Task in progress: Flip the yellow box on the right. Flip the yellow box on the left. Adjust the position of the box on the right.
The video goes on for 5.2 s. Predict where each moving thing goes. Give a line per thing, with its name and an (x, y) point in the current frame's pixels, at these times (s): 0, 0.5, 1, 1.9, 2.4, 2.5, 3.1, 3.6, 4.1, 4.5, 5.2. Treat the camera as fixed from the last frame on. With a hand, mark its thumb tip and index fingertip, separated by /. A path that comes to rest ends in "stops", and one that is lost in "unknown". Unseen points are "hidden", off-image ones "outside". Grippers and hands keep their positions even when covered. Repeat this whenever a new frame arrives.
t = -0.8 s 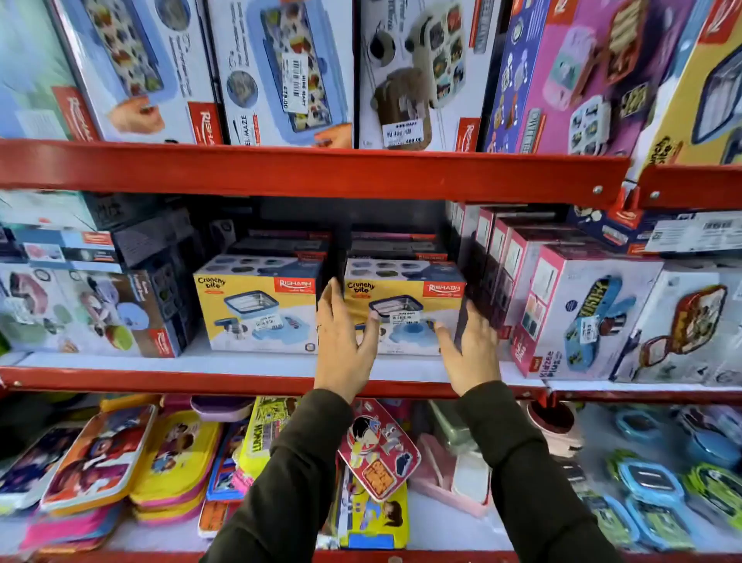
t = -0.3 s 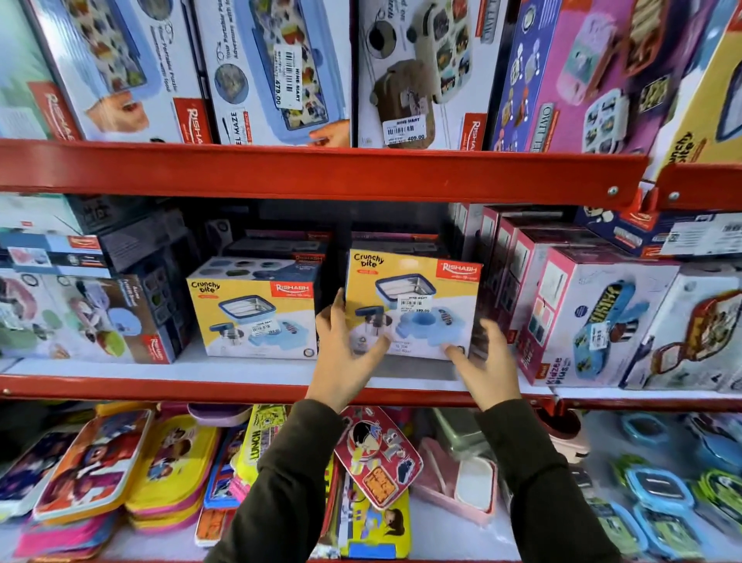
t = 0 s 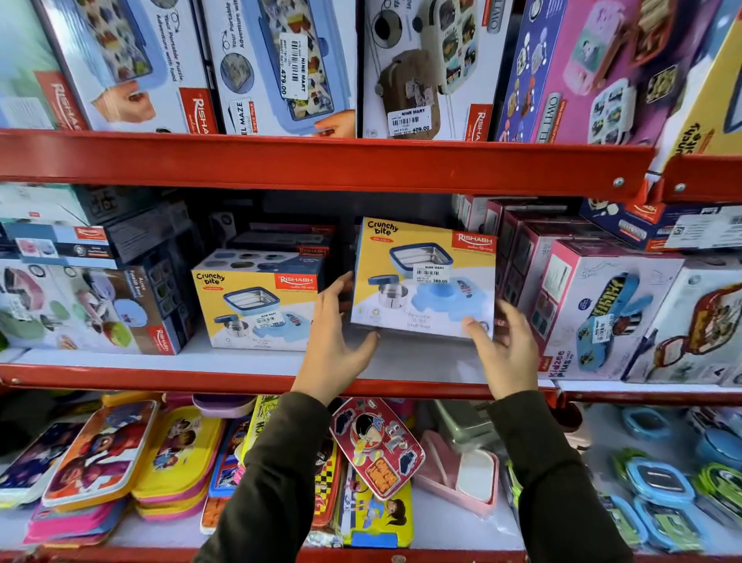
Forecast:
yellow and navy Crunchy Bite box: (424, 280) (421, 291) (414, 293) (403, 303) stops
yellow and navy Crunchy Bite box: (257, 302) (257, 302) (257, 302) (257, 302) (262, 301) (258, 301) (249, 290) (253, 295) (265, 299) (257, 303) (255, 323)
left hand: (377, 333)/(352, 279) (382, 326)/(350, 280) (355, 301)/(348, 276) (301, 312)/(294, 283) (220, 321)/(212, 325) (213, 325)/(207, 316) (179, 314)/(176, 272) (196, 304)/(186, 291) (200, 331)/(202, 293) (175, 299)/(193, 281) (168, 333)/(181, 306)
right hand: (469, 324)/(490, 303) (452, 317)/(486, 287) (457, 307)/(480, 287) (384, 338)/(386, 308) (304, 343)/(323, 320) (296, 350)/(324, 315) (293, 302)/(317, 287) (291, 314)/(317, 284) (293, 328)/(322, 288) (305, 322)/(319, 294) (312, 354)/(321, 316)

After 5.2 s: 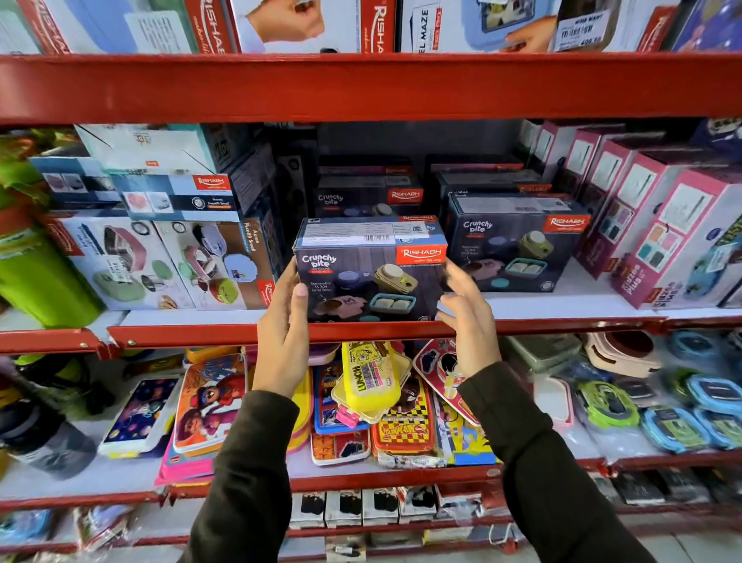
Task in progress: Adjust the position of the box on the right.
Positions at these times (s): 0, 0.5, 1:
left hand: (301, 285)/(297, 258) (391, 311)/(393, 289) (474, 230)/(440, 228)
right hand: (448, 297)/(442, 260) (527, 294)/(513, 262) (576, 244)/(576, 227)

